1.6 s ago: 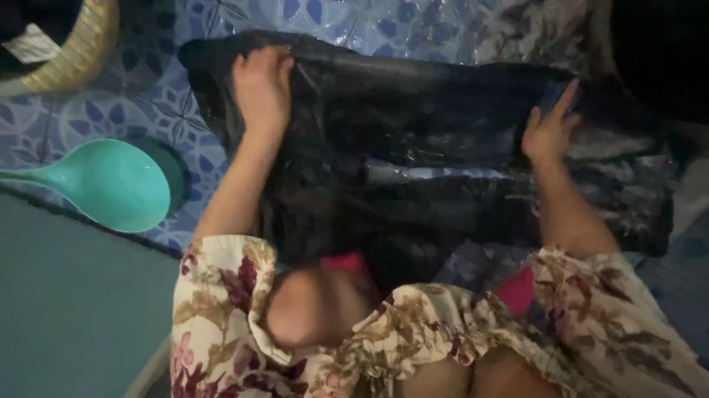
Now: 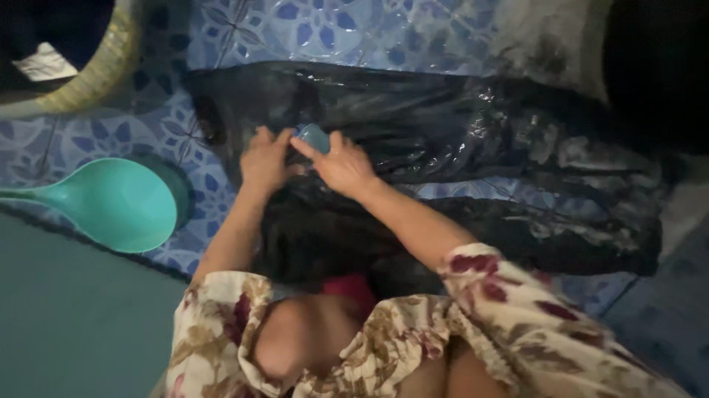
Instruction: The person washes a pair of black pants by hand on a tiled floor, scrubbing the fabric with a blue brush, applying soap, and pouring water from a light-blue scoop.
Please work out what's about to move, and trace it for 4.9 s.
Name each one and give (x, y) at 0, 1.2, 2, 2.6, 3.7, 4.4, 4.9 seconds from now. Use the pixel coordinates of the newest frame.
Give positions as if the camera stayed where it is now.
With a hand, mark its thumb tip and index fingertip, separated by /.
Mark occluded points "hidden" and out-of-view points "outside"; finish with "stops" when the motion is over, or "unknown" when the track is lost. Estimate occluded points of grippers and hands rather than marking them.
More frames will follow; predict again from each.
black pants: (382, 171) (378, 189) (383, 204) (394, 199) (390, 205) (382, 142) (403, 152)
blue scrub brush: (316, 140) (415, 140) (436, 137) (524, 145) (538, 185) (512, 217) (621, 155)
left hand: (303, 173)/(296, 131) (323, 170)/(333, 142) (317, 183)/(322, 126) (279, 160)/(269, 148) (269, 148)/(258, 135) (296, 161)/(276, 156) (289, 226)/(276, 212)
right hand: (333, 141)/(357, 131) (413, 172)/(424, 143) (423, 158)/(439, 149) (490, 163)/(495, 156) (523, 191)/(547, 171) (508, 231)/(523, 195) (624, 159)/(660, 143)

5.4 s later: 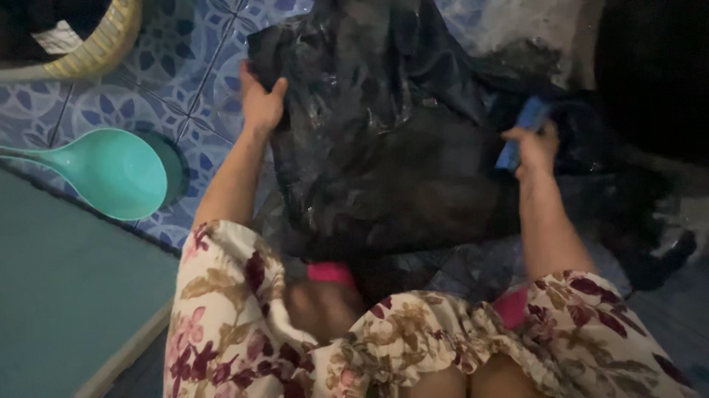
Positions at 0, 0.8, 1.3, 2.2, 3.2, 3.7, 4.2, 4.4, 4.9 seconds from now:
black pants: (410, 138) (398, 129) (380, 114) (375, 107) stops
blue scrub brush: (523, 132) (563, 76) (505, 150) (434, 86) (486, 183) stops
light-blue water scoop: (114, 174) (114, 174) (114, 174) (114, 174) (114, 174) (114, 174) (114, 174) (114, 174) (237, 166)
left hand: (284, 79)/(245, 55) (265, 104)/(223, 88) (281, 205)/(276, 195) (270, 179)/(241, 143) (279, 167)/(265, 108) (283, 169)/(268, 110) (174, 159)/(192, 147) (150, 183)/(174, 169) (280, 182)/(283, 173)
right hand: (516, 132)/(543, 113) (554, 96)/(574, 69) (498, 163)/(529, 143) (422, 87)/(430, 65) outside outside (352, 47)/(350, 46) (384, 122)/(383, 119) (388, 175)/(385, 172)

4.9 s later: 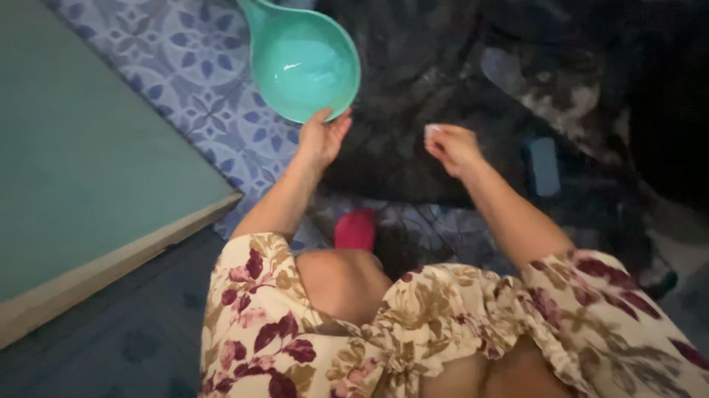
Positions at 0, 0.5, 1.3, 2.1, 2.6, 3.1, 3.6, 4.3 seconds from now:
black pants: (454, 88) (454, 88) (454, 88) (454, 88) (454, 88) (470, 124) (473, 129) (471, 136)
blue scrub brush: (543, 167) (543, 167) (543, 167) (543, 167) (543, 167) (449, 165) (424, 148) (589, 177)
light-blue water scoop: (305, 66) (415, 68) (418, 75) (398, 82) (268, 72) (356, 76) stops
left hand: (327, 109)/(332, 102) (408, 107)/(405, 97) (404, 109)/(400, 96) (401, 113)/(389, 90) (278, 117)/(286, 114) (349, 166)/(343, 158) (356, 215)/(362, 193) (344, 217)/(356, 195)
right hand: (431, 132)/(428, 130) (416, 117)/(415, 115) (407, 117)/(409, 112) (414, 127)/(408, 130) (497, 187)/(510, 160) (447, 180)/(470, 171) (420, 157)/(433, 154) (507, 189)/(508, 182)

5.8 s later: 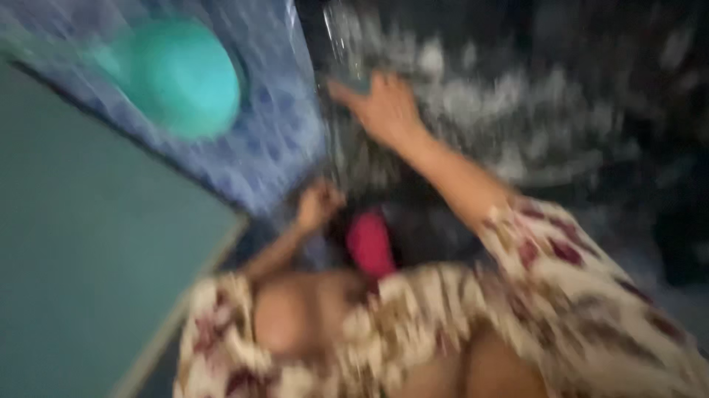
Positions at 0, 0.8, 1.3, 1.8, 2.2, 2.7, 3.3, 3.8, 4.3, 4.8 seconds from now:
black pants: (454, 77) (453, 55) (489, 34) (482, 43) (514, 0) (494, 19) (489, 44) (480, 40) (462, 62) (465, 59)
blue scrub brush: (357, 88) (552, 93) (673, 96) (685, 53) (553, 114) (558, 97) (689, 112) (668, 97) (553, 86) (393, 85)
left hand: (339, 189)/(334, 189) (319, 157)/(312, 152) (310, 167)/(315, 153) (310, 157)/(314, 161) (303, 78)/(327, 84) (318, 26)/(316, 13) (329, 169)/(328, 160) (321, 174)/(311, 178) (324, 176)/(324, 181) (334, 187)/(335, 187)
right hand: (356, 128)/(351, 100) (485, 96)/(504, 81) (577, 91)/(587, 88) (622, 38)/(618, 27) (513, 130)/(532, 108) (525, 118)/(537, 106) (581, 120)/(595, 120) (607, 106)/(610, 111) (521, 111)/(526, 108) (391, 109)/(366, 101)

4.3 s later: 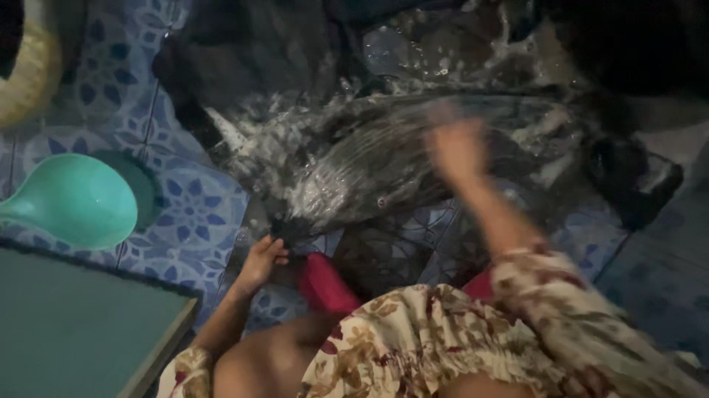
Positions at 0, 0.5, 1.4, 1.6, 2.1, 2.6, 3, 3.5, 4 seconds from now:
black pants: (354, 122) (372, 113) (386, 124) (381, 132) (348, 113) (364, 119) (366, 121) (344, 141) (348, 118)
blue scrub brush: (445, 117) (312, 148) (307, 220) (295, 163) (354, 198) (367, 150) (398, 127) (489, 121) (548, 98)
left hand: (280, 240)/(282, 244) (293, 247)/(295, 246) (309, 236)/(307, 242) (301, 243)/(301, 246) (282, 236)/(279, 230) (282, 246)/(286, 245) (286, 241)/(286, 241) (251, 239)/(250, 238) (264, 234)/(269, 244)
right hand: (429, 143)/(435, 138) (318, 168)/(292, 167) (308, 209)/(283, 212) (305, 192)/(283, 180) (360, 212)/(356, 203) (379, 165)/(378, 139) (380, 158)/(394, 147) (457, 132)/(463, 133) (503, 111)/(515, 101)

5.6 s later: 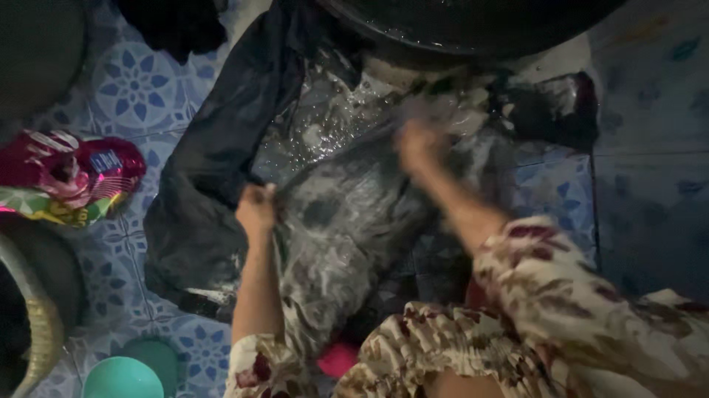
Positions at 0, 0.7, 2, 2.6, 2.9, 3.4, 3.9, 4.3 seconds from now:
black pants: (299, 199) (294, 163) (296, 170) (326, 175) (323, 173) (338, 184) (282, 209) (284, 156)
blue scrub brush: (413, 113) (345, 200) (408, 101) (276, 284) (246, 267) (288, 317) (315, 226) (361, 132)
light-blue water scoop: (122, 381) (122, 381) (122, 381) (122, 381) (122, 381) (122, 381) (122, 381) (25, 357)
left hand: (269, 185)/(259, 193) (308, 306)/(312, 306) (308, 324)/(301, 333) (318, 327)/(314, 326) (317, 320)/(310, 326) (335, 335)/(327, 332) (298, 358)/(289, 350) (126, 330)/(137, 313)
right hand: (419, 126)/(427, 107) (361, 215)/(357, 200) (387, 122)/(389, 103) (278, 284)/(267, 269) (273, 294)/(253, 294) (285, 304)/(262, 319) (318, 237)/(322, 225) (359, 150)/(360, 112)

